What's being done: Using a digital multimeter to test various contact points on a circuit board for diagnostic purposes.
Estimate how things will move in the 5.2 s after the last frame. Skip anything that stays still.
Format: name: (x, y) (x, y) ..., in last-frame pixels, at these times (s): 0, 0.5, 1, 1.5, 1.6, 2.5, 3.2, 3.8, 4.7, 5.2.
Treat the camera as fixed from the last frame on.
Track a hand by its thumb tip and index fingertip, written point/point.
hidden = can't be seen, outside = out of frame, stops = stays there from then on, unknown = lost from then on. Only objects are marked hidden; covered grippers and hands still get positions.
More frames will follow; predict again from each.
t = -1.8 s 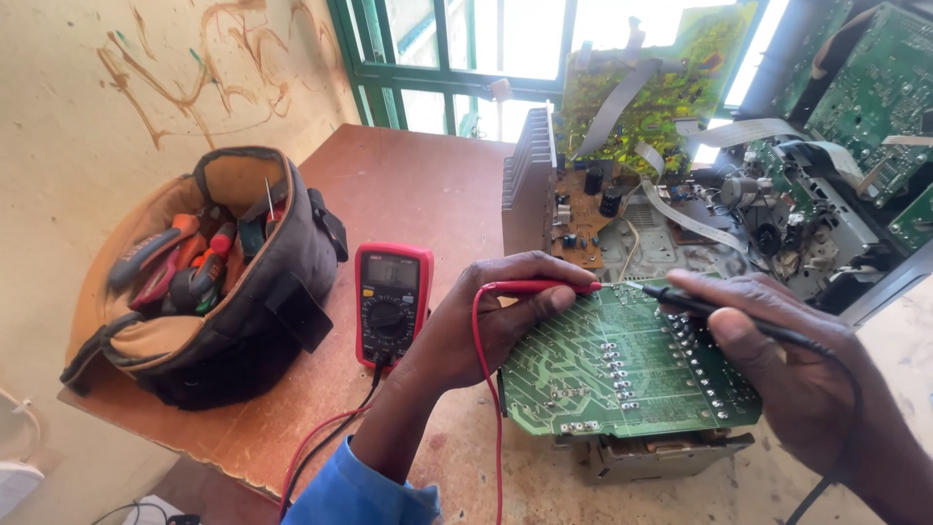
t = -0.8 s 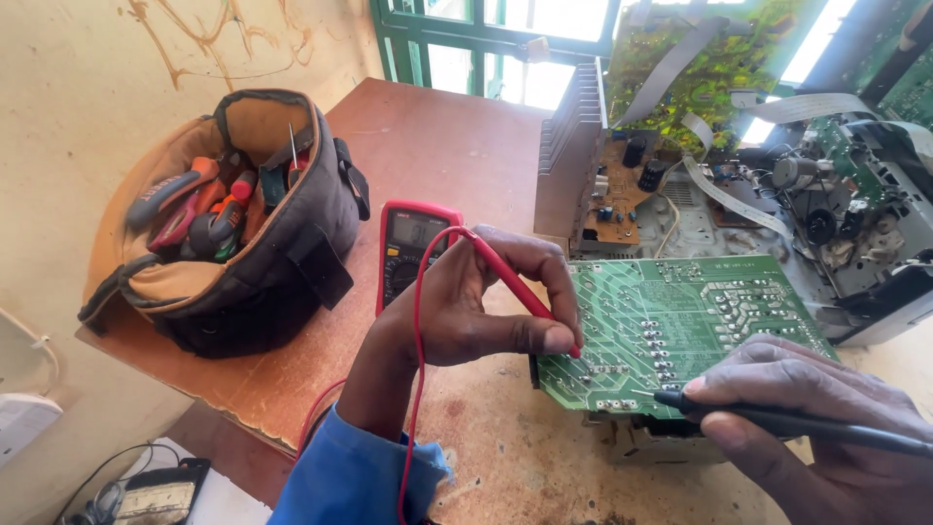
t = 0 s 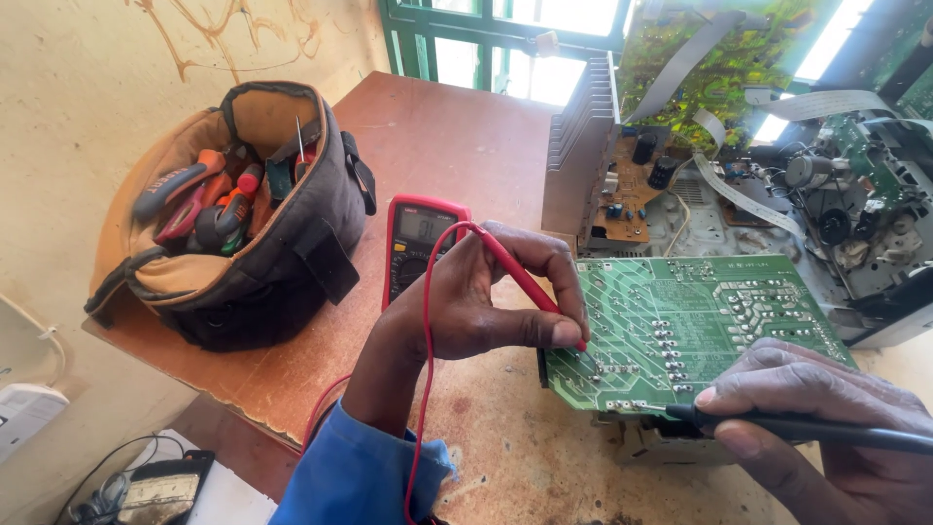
red multimeter probe: (531, 287) (531, 287) (531, 287) (529, 286) (529, 286) (546, 315) (545, 312) (547, 306) stops
black multimeter probe: (787, 427) (789, 428) (790, 427) (790, 426) (790, 426) (777, 397) stops
left hand: (583, 337)/(573, 330) (581, 340)/(573, 331) (583, 340)/(574, 331) (584, 339)/(571, 329) (585, 340)/(573, 329) (600, 383)/(596, 369) (593, 372)/(585, 362) (597, 374)/(585, 359) stops
right hand: (725, 432)/(701, 395) (719, 431)/(700, 397) (715, 432)/(701, 399) (717, 430)/(699, 394) (719, 429)/(700, 397) (731, 389)/(704, 361) (729, 388)/(702, 363) (729, 388)/(701, 364) (727, 391)/(694, 364) (728, 390)/(694, 367)

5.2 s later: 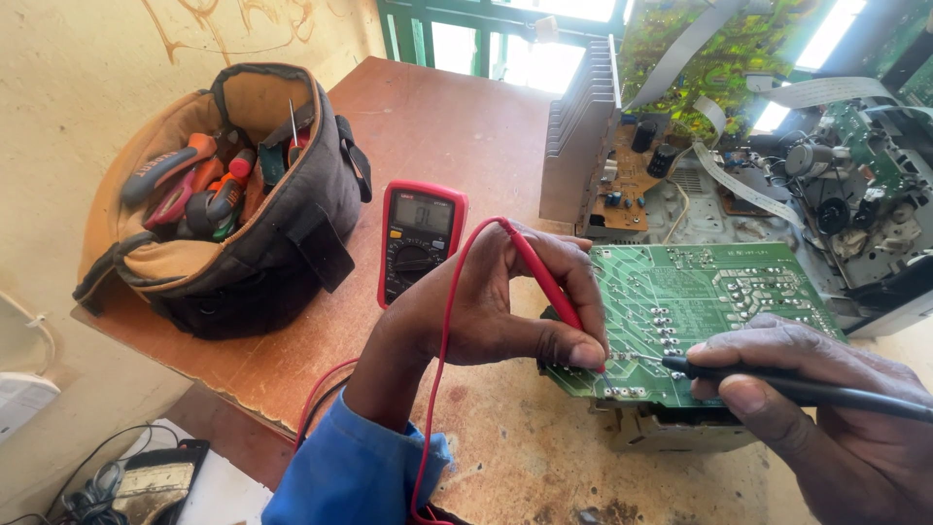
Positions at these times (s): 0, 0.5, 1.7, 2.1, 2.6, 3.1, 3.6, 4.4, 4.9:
red multimeter probe: (551, 289) (551, 288) (559, 256) (575, 261) (574, 260) (590, 264) stops
black multimeter probe: (777, 386) (777, 386) (844, 351) (825, 357) (821, 358) (815, 359) (816, 360) (816, 363) (804, 357)
left hand: (607, 363)/(590, 344) (606, 363)/(590, 344) (621, 298)/(615, 284) (632, 299)/(632, 287) (630, 297)/(631, 286) (644, 298)/(644, 294) stops
right hand: (731, 380)/(695, 357) (729, 379)/(695, 355) (819, 335)/(775, 342) (784, 347)/(746, 354) (777, 346)/(740, 359) (770, 349)/(735, 361) (773, 354)/(739, 362) (762, 362)/(737, 361) (763, 355)/(734, 359)

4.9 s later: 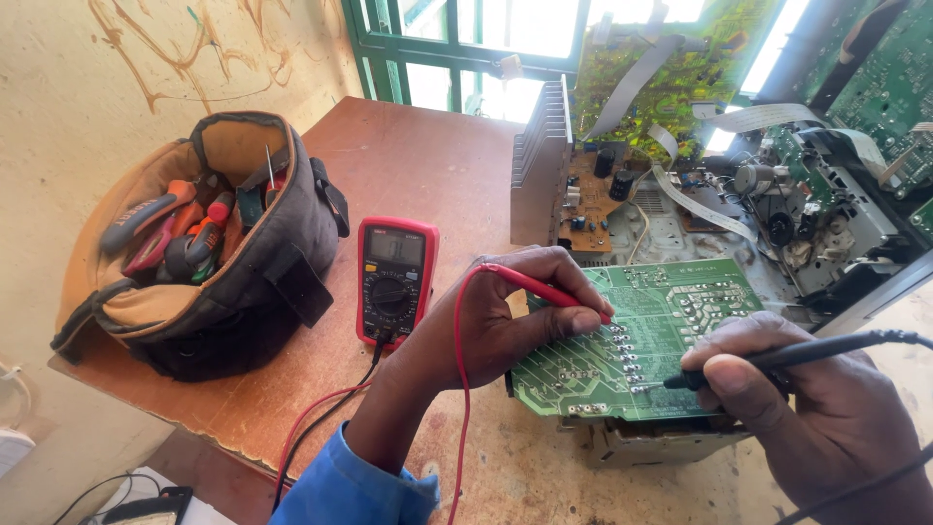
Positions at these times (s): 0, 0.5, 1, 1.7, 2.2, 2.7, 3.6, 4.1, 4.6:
red multimeter probe: (550, 293) (608, 277) (631, 265) (627, 273) (626, 275) (624, 277) (624, 282) (625, 286) (623, 291)
black multimeter probe: (758, 363) (863, 327) (840, 315) (813, 325) (809, 322) stops
left hand: (598, 320)/(598, 317) (665, 315)/(662, 303) (684, 297)/(679, 289) (680, 304)/(677, 297) (676, 306)/(673, 299) (675, 308)/(672, 298) (673, 313)/(672, 301) (675, 318)/(675, 306) (670, 321)/(672, 310)
right hand: (721, 364)/(697, 369) (848, 300)/(802, 339) (808, 299)/(771, 348) (781, 315)/(750, 361) (777, 314)/(748, 364) (777, 314)/(748, 362) (767, 314)/(746, 370) (767, 317)/(745, 368) (768, 309)/(739, 342)

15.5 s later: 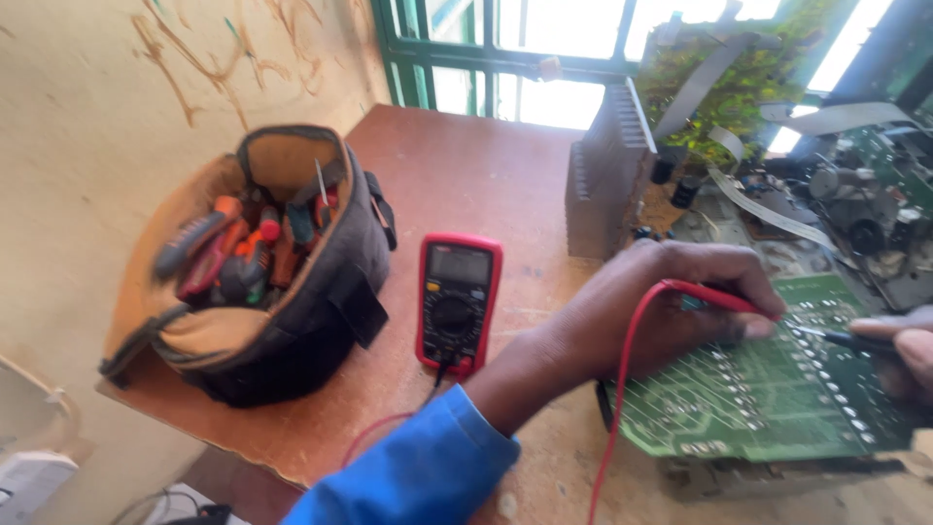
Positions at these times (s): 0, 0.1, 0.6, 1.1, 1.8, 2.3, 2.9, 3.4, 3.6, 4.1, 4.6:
black multimeter probe: (882, 347) (893, 346) (926, 355) (921, 355) (930, 365) stops
left hand: (771, 334)/(771, 321) (766, 330)/(759, 320) (779, 329)/(775, 316) (778, 328)/(781, 314) (786, 333)/(781, 321) (786, 334)/(781, 322) (788, 336)/(779, 322) (786, 334)/(779, 322) (792, 335)/(783, 324) stops

